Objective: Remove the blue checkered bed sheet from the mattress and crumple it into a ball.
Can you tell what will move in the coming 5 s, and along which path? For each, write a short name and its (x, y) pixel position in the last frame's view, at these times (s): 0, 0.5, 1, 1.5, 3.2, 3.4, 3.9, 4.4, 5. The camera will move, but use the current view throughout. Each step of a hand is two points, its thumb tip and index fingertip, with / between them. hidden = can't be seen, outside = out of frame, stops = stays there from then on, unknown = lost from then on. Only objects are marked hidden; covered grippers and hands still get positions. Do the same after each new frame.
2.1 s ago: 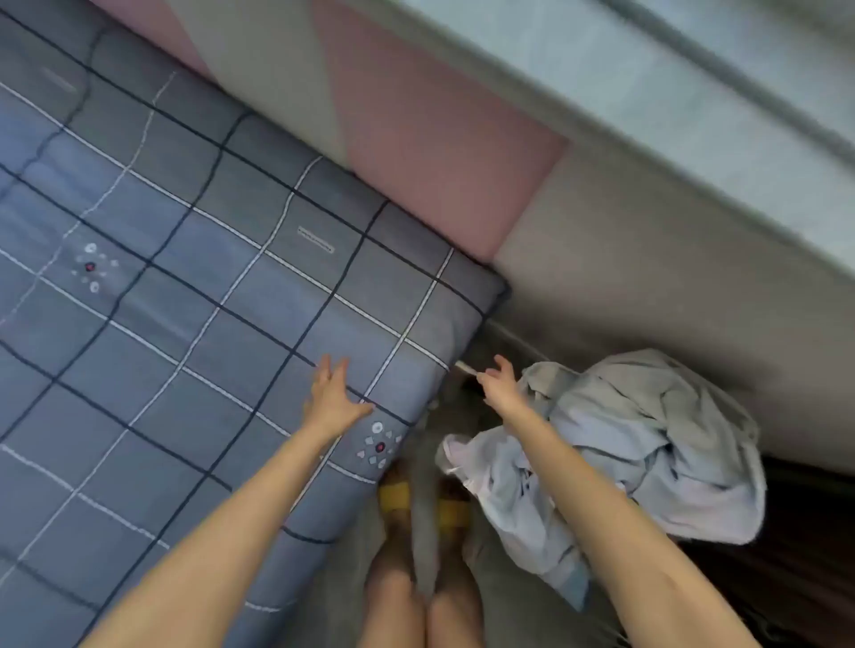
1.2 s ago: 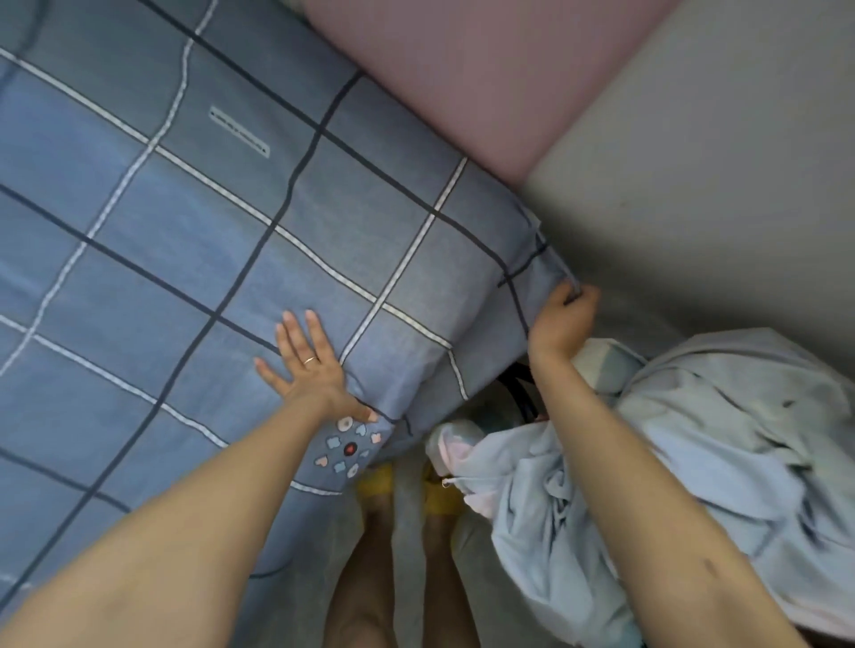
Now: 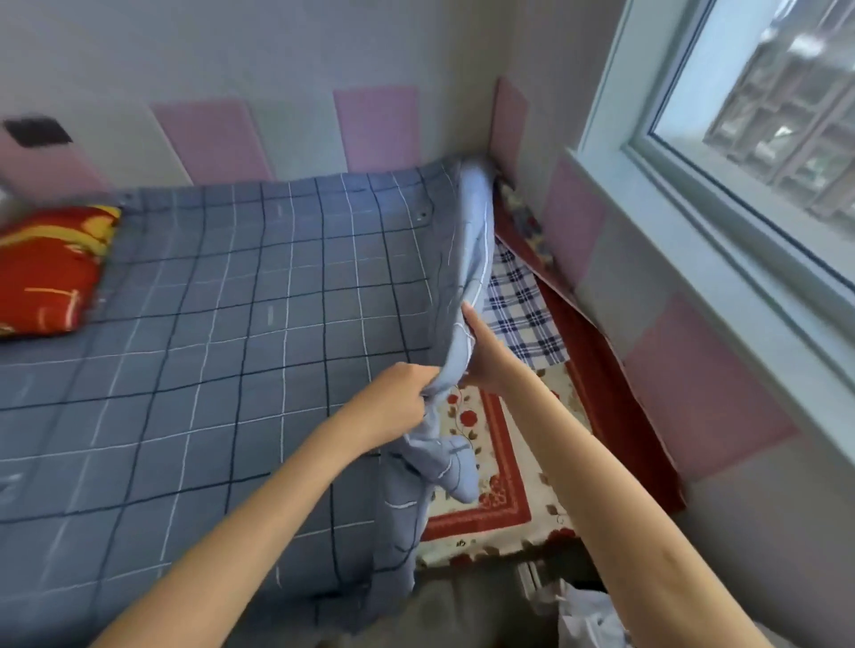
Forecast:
blue-grey checkered bed sheet: (267, 374) (126, 393) (66, 379) (27, 393) outside outside outside outside outside
left hand: (412, 397)/(420, 400) (96, 273)/(119, 301) (85, 339)/(113, 353) (57, 433)/outside outside outside unknown
right hand: (452, 300)/(433, 336) (145, 370)/(90, 382) (140, 413)/(141, 335) (68, 335)/(49, 366) outside outside unknown

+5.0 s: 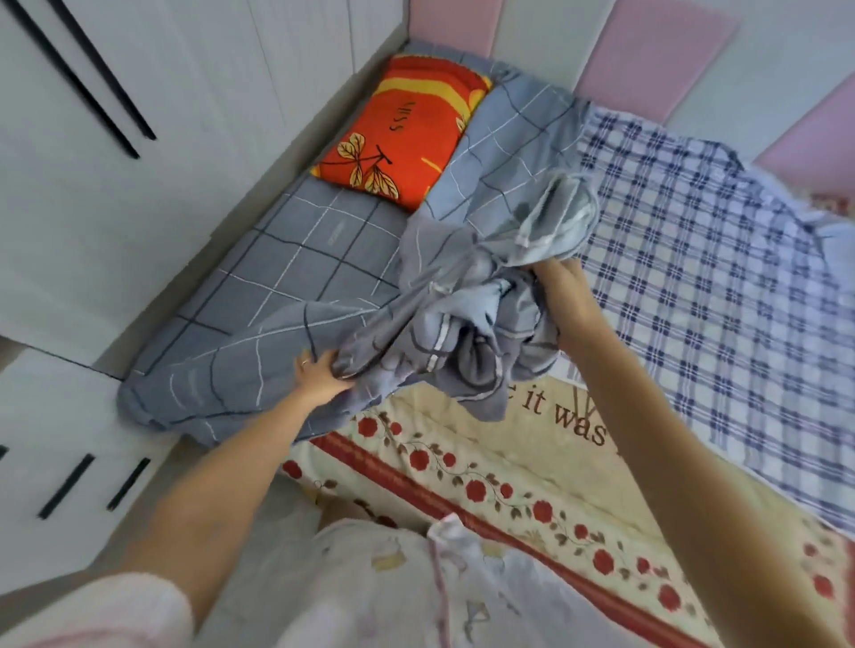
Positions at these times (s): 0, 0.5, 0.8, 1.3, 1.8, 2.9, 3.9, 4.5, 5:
blue-grey checkered bed sheet: (427, 294) (371, 278) (364, 257) (368, 246) (393, 220) (383, 257) stops
red and yellow pillow: (403, 130) (403, 130) (403, 130) (403, 130) (403, 130) (403, 130) (394, 236) (703, 152) (838, 266)
left hand: (349, 383)/(330, 357) (328, 306)/(332, 314) (349, 329)/(350, 294) (300, 198)/(302, 214) (420, 258)/(408, 249) (371, 287)/(344, 245) (308, 257)/(319, 278) (733, 140)/(734, 98) (640, 342)/(649, 350)
right hand: (517, 258)/(521, 280) (373, 355)/(383, 292) (373, 322)/(367, 328) (379, 286)/(381, 271) (437, 286)/(433, 283) (401, 201)/(428, 177) (442, 289)/(449, 274) outside outside

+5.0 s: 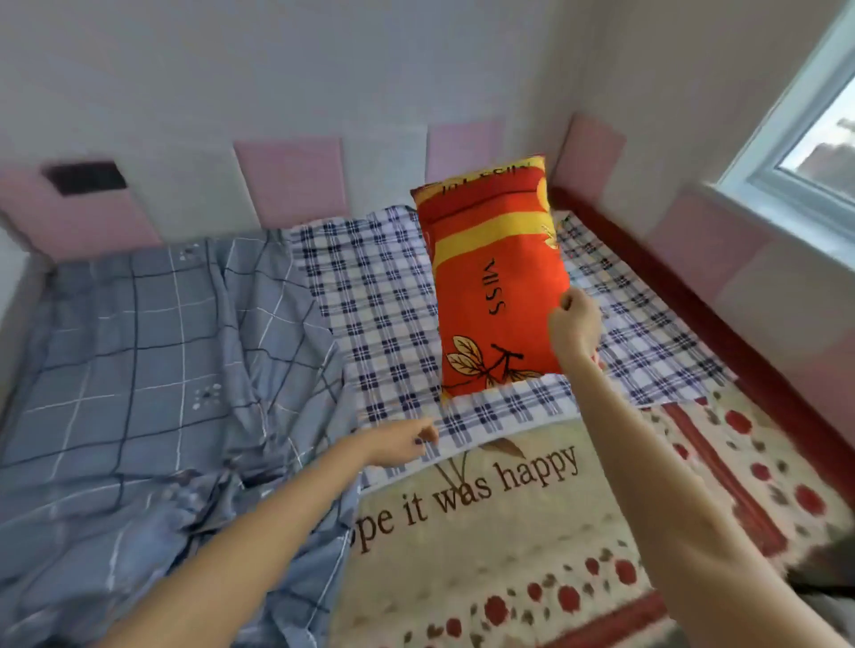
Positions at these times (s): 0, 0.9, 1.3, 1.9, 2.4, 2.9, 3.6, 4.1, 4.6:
blue-grey checkered bed sheet: (180, 428) (152, 531) (66, 542) outside outside outside (272, 436) (547, 646) (564, 609)
red and yellow pillow: (494, 278) (436, 364) stops
left hand: (420, 445)/(434, 440) outside/(194, 637) (183, 573)/(152, 597) outside outside outside (225, 543)/(265, 515) (506, 606)/(458, 466) (448, 598)/(434, 528)
right hand: (568, 320)/(566, 314) (285, 510)/(325, 499) (217, 624)/(203, 631) (120, 440)/(115, 438) outside outside (517, 89)/(505, 101) (618, 288)/(607, 333) (564, 346)/(557, 331)

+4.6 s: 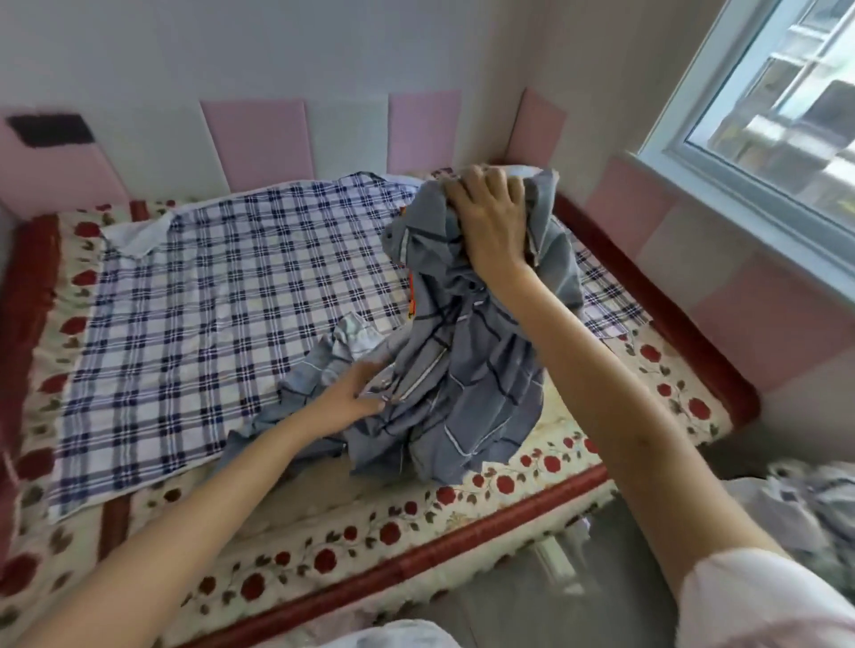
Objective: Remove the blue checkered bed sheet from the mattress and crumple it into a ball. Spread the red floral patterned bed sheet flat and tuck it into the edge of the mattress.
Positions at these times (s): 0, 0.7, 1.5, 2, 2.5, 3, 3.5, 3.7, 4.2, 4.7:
blue-grey checkered bed sheet: (454, 361) (240, 479) stops
red floral bed sheet: (361, 514) (361, 514) (137, 630) (115, 640) (125, 635) (139, 624) (135, 598) (139, 597) (156, 592) (156, 592)
left hand: (389, 398)/(381, 365) (57, 616)/(66, 591) outside outside outside outside outside outside outside outside
right hand: (460, 206)/(457, 198) (221, 499)/(208, 466) outside outside outside outside outside outside outside outside

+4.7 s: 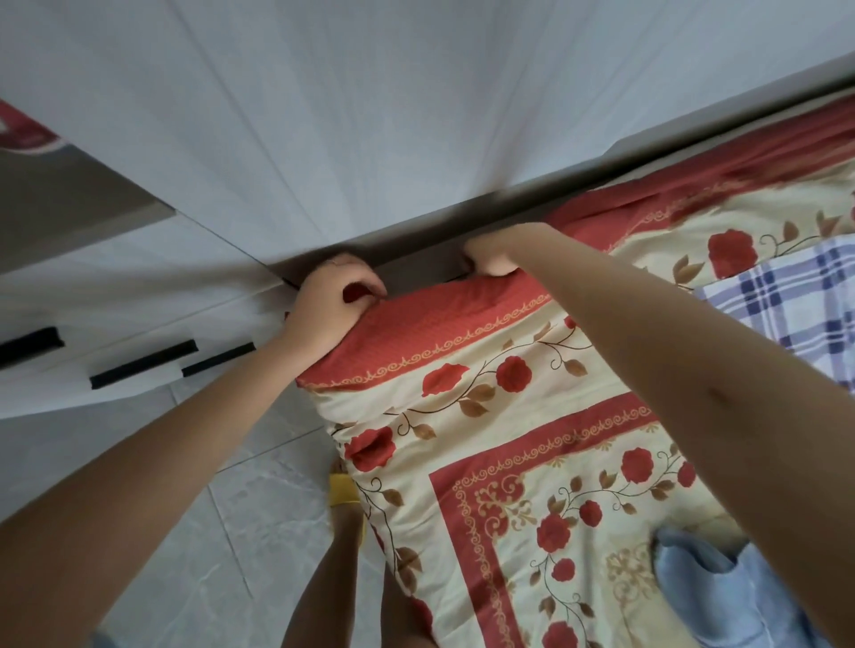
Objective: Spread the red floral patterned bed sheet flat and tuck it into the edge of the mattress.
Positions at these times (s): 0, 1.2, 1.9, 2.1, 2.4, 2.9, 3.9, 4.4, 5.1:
red floral bed sheet: (521, 414) (509, 425) (516, 421) (509, 413) (499, 415) (510, 415) (516, 416) (507, 418) (511, 435)
left hand: (371, 299)/(386, 289) (270, 339)/(276, 323) (353, 368)/(354, 328) (334, 354)/(340, 330) (312, 319)/(296, 310) (297, 296)/(315, 314) (353, 331)/(314, 330) (339, 334)/(334, 328) (426, 419)/(400, 375)
right hand: (477, 270)/(479, 274) (456, 274)/(464, 286) (418, 251)/(422, 261) (417, 324)/(405, 259) (418, 299)/(419, 251) (416, 354)/(440, 303) (429, 398)/(457, 362) (489, 400)/(515, 372) (551, 475)/(551, 441)

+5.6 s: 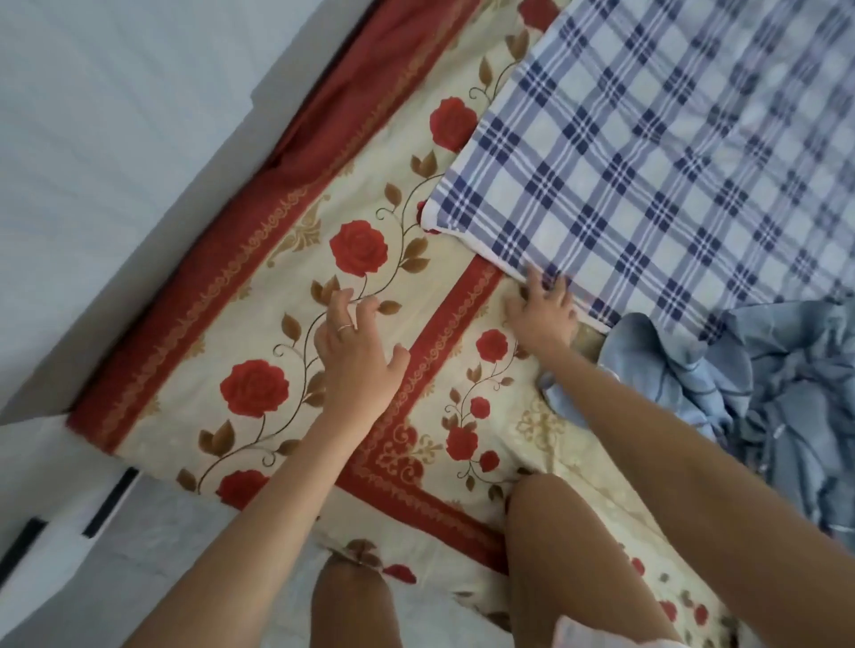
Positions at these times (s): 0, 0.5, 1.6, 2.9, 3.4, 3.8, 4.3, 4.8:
red floral bed sheet: (401, 387) (401, 387) (446, 111) (420, 144) (407, 150) (413, 153) (405, 143) (408, 159)
left hand: (396, 343)/(374, 307) (470, 66)/(442, 23) (474, 53)/(438, 32) (405, 58)/(366, 10) (375, 71)/(368, 52) (392, 27)/(385, 59) (398, 52)/(363, 4) (418, 73)/(362, 53)
right hand: (516, 290)/(534, 260) (604, 80)/(613, 58) (599, 76)/(618, 43) outside outside outside outside (450, 42)/(416, 9)

